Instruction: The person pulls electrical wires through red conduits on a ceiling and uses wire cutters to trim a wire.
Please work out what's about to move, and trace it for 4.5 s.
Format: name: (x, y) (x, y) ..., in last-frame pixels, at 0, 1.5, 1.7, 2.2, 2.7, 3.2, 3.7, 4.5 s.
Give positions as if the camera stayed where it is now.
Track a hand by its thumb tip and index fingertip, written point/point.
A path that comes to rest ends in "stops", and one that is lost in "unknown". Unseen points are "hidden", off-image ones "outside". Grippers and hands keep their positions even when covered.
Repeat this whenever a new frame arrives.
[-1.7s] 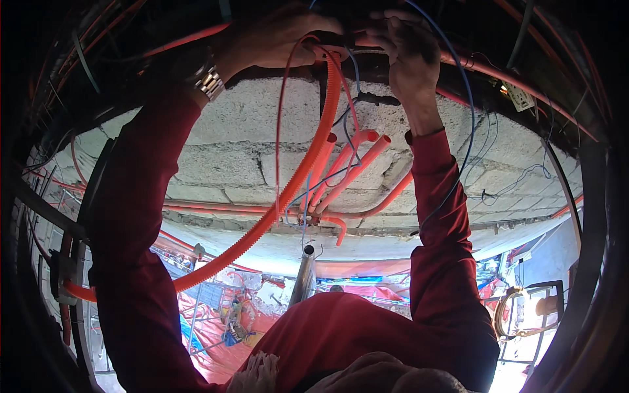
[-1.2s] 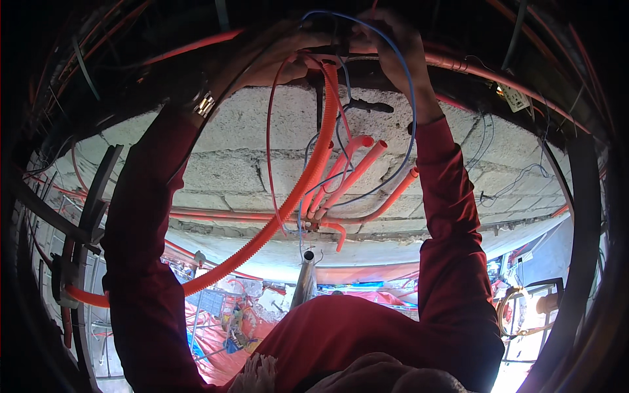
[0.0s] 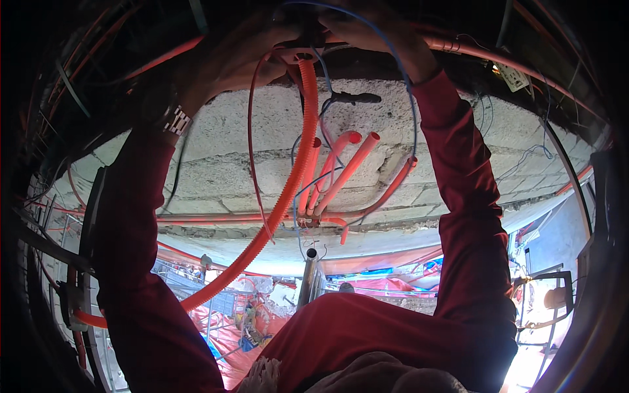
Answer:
thick blue wire: (406, 79) (404, 77) (400, 79) (414, 89) (422, 97) (412, 79) (403, 76) (410, 79)
long red wire: (250, 133) (250, 133) (250, 133) (250, 133) (250, 133) (261, 139) (255, 150) (262, 143)
red wire: (324, 128) (324, 128) (324, 128) (324, 128) (324, 128) (320, 119) (309, 125) (314, 121)
black wire: (189, 128) (175, 115) (173, 115) (174, 114) (180, 109) (187, 110) (181, 132) (180, 125)
left hand: (283, 59)/(307, 38) (275, 67)/(295, 48) (277, 65)/(301, 39) (274, 66)/(305, 26) (282, 66)/(297, 40) (286, 71)/(293, 46) (284, 70)/(292, 49) (278, 58)/(294, 38)
right hand: (323, 21)/(324, 10) (290, 16)/(282, 12) (286, 18)/(277, 19) (320, 30)/(311, 25) (316, 36)/(305, 25) (337, 19)/(330, 11) outside (327, 34)/(312, 19)

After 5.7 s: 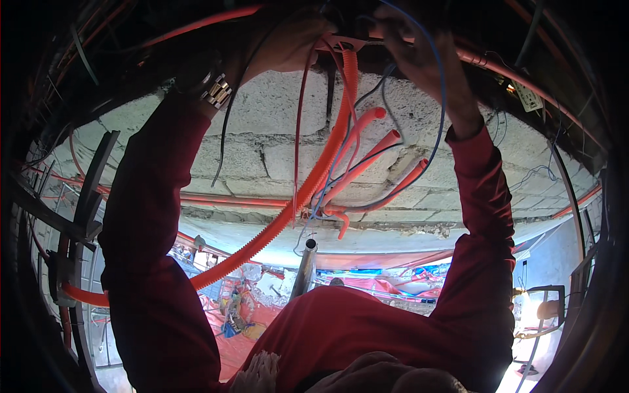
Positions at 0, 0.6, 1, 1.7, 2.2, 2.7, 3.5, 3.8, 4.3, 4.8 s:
thick blue wire: (443, 93) (493, 101) stops
long red wire: (298, 128) (384, 115) (458, 179) (460, 156) (451, 135) (456, 131) (498, 113) (501, 118) (532, 121) (520, 125)
red wire: (352, 108) (433, 102) (505, 106) (479, 147) (461, 168) (463, 196) (526, 77) (537, 82) (550, 96) (525, 66)
black wire: (233, 93) (219, 95) (216, 84) stops
left hand: (310, 51)/(325, 34) (301, 47)/(321, 25) (305, 40)/(326, 5) (329, 26)/(329, 13) (335, 23)/(328, 23) (352, 22)/(342, 16) (301, 12)/outside outside/(306, 4) (287, 19)/(277, 21) (309, 9)/(305, 20)
right hand: (387, 22)/(386, 11) (331, 51)/(330, 32) (380, 9)/(377, 10) (384, 20)/(388, 24) (378, 38)/(380, 29) (370, 36)/(372, 27) outside outside outside outside

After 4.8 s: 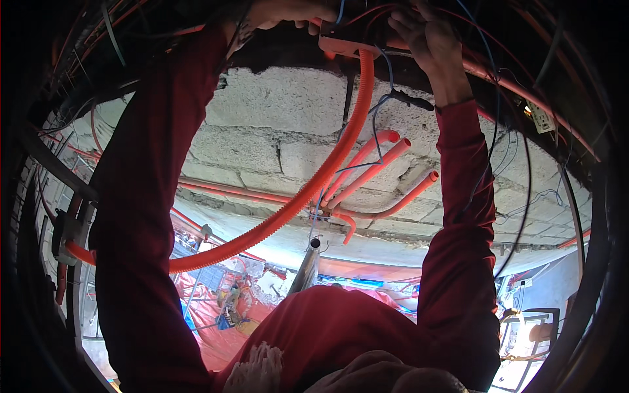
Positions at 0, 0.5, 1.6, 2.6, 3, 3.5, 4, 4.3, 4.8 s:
long red wire: (524, 138) (514, 122) (448, 96) (448, 96) (448, 96) (456, 122) (447, 199) (192, 38) (208, 58)
red wire: (531, 79) (522, 62) (512, 61) (512, 61) (512, 61) (426, 87) (462, 68) (464, 102) (425, 106)
left hand: (330, 14)/(326, 24) (354, 22)/(330, 7) (339, 8)/(323, 10) (342, 12)/(329, 8) (343, 8)/outside (350, 15)/(331, 7) outside outside (351, 3)/(347, 3)
right hand: outside outside (331, 48)/(327, 33) (335, 65)/(326, 39) (397, 34)/(395, 23) (364, 19)/(357, 0) outside outside outside

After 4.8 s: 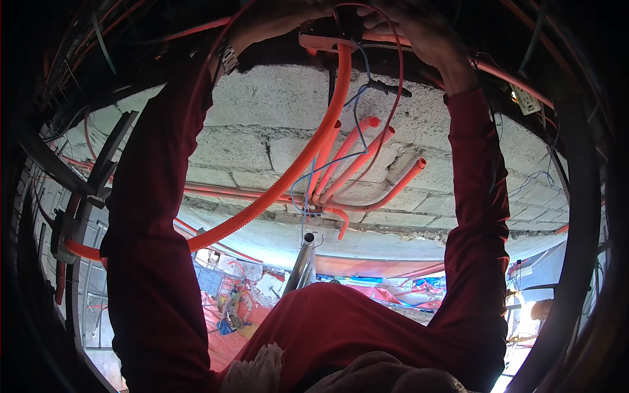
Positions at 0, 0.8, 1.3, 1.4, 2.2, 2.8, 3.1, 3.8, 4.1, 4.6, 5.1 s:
long red wire: (210, 54) (253, 81) (253, 81) (253, 81) (406, 94) (463, 142) (340, 73) (293, 68) (269, 77) (281, 96) (302, 98)
red wire: (400, 84) (410, 94) (388, 99) (369, 110) (389, 60) (436, 32) (449, 100) (423, 83) (423, 83) (423, 83) (390, 92)
left hand: (338, 3)/(335, 3) outside (339, 21)/(346, 2) (341, 21)/(347, 1) (358, 8)/(340, 6) (352, 2)/(341, 8) (353, 3)/(341, 5) (357, 6)/(346, 6) (354, 7)/(345, 5) outside (355, 5)/(347, 8)
right hand: outside (372, 24)/(374, 28) (330, 21)/(330, 3) (300, 31)/(290, 5) (413, 73)/(399, 59) outside (402, 15)/(398, 9) outside outside (437, 38)/(428, 30) (411, 62)/(386, 61)

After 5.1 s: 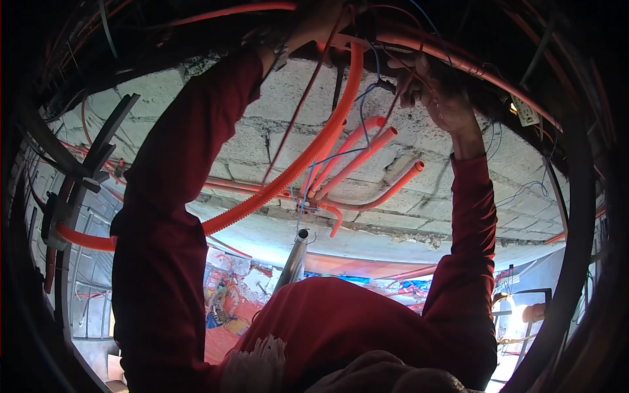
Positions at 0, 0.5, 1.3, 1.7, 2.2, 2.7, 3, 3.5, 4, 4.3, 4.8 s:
long red wire: (307, 93) (254, 110) stops
red wire: (398, 93) (368, 119) stops
left hand: (367, 7)/(359, 8) outside (221, 261)/(233, 229) (220, 254)/(228, 222) (243, 239)/(248, 208) (293, 285)/(297, 270) (274, 289)/(273, 282) (287, 288)/(285, 284) (288, 291)/(285, 289) (290, 290)/(285, 286) (297, 292)/(293, 292)
right hand: (420, 66)/(394, 63) (417, 234)/(422, 211) (429, 353)/(421, 331) (433, 349)/(442, 315) (445, 356)/(444, 335) (422, 358)/(465, 298) (438, 364)/(443, 327) (462, 374)/(478, 325) (470, 337)/(479, 301) (480, 280)/(482, 249) (384, 172)/(377, 139)

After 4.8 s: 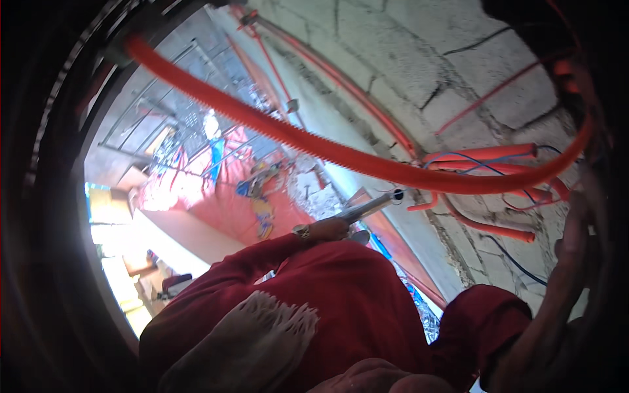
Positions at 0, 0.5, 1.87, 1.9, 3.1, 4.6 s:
red-handled wire cutters: (605, 236) (605, 236) (605, 236) (605, 236) (564, 270) (597, 204)
red wire: (550, 199) (550, 199) (550, 199) (550, 199) (533, 204) (552, 131)
left hand: (348, 238)/(344, 235) (345, 237)/(341, 236) (348, 224)/(352, 222) (350, 223)/(354, 220) unknown
right hand: (562, 274)/(582, 241) (467, 239)/(482, 179) (593, 220)/(604, 222) (593, 222)/(605, 223) (520, 270)/(523, 250) (580, 211)/(564, 154)

